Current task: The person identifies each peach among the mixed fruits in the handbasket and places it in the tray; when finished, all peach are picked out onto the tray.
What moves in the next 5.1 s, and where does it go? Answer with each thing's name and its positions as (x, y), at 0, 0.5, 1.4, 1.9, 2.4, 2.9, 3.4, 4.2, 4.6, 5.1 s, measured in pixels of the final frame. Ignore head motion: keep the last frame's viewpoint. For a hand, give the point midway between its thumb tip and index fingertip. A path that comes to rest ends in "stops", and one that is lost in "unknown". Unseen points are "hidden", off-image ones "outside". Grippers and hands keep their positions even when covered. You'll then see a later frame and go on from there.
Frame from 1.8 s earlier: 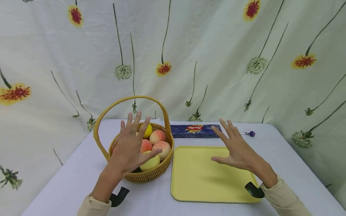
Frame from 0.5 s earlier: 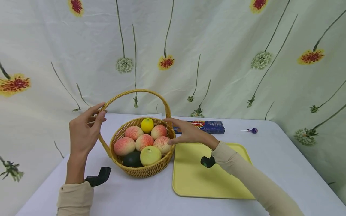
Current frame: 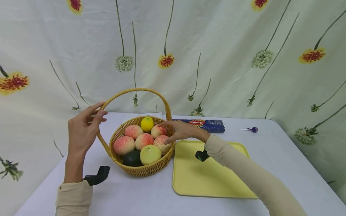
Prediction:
pink and cream peach: (162, 144) (162, 144) (161, 143) (161, 143) (161, 142) (163, 140) (162, 139) (165, 139) (168, 139) (175, 138)
right hand: (154, 134) (152, 137) (153, 141) (153, 142) (152, 141) (155, 137) (153, 137) (157, 137) (160, 136) (167, 135)

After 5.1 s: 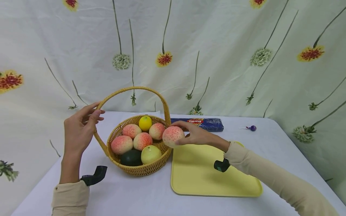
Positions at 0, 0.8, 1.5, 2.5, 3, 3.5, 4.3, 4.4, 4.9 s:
pink and cream peach: (173, 137) (183, 139) (186, 143) (185, 147) stops
right hand: (166, 134) (177, 137) (179, 141) (178, 145) (178, 146) (176, 142) (158, 129) (156, 127) (147, 126)

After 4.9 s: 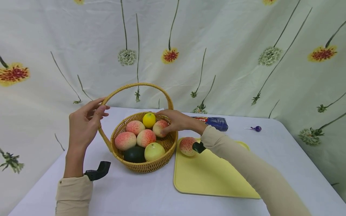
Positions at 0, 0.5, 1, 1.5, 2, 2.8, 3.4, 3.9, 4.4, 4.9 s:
pink and cream peach: (161, 128) (161, 128) (161, 128) (160, 129) (161, 130) (161, 130) (163, 131) (163, 134) (165, 132) (169, 131)
right hand: (151, 123) (149, 125) (149, 124) (150, 127) (155, 130) (153, 129) (152, 129) (152, 132) (155, 129) (160, 129)

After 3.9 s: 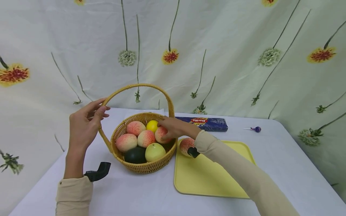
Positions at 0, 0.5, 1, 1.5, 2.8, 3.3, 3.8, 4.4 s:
pink and cream peach: (163, 134) (166, 133) (170, 132) (178, 133) (204, 137) (208, 141) (210, 145) (211, 147)
right hand: (152, 133) (155, 130) (160, 130) (168, 131) (195, 135) (199, 138) (201, 142) (201, 145)

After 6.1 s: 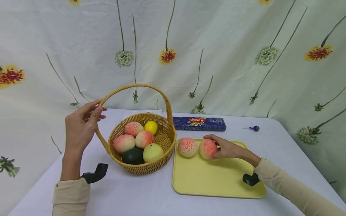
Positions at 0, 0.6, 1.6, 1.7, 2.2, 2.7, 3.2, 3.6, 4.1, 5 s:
right hand: (199, 147) (187, 132) (151, 126) (149, 125) (141, 130) (139, 133) (136, 134) (138, 135) (139, 135) (140, 133)

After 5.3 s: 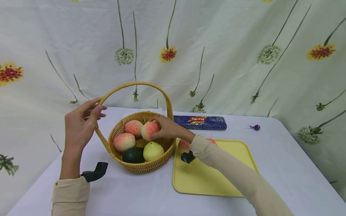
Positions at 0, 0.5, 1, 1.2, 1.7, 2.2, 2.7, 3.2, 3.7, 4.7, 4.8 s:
pink and cream peach: (151, 131) (156, 131) (161, 134) (162, 135) (168, 135) (174, 138) (187, 139) (197, 142) (209, 141) (230, 141) (231, 141)
right hand: (143, 129) (147, 128) (153, 130) (155, 131) (161, 130) (167, 134) (179, 135) (190, 139) (202, 138) (222, 138) (223, 140)

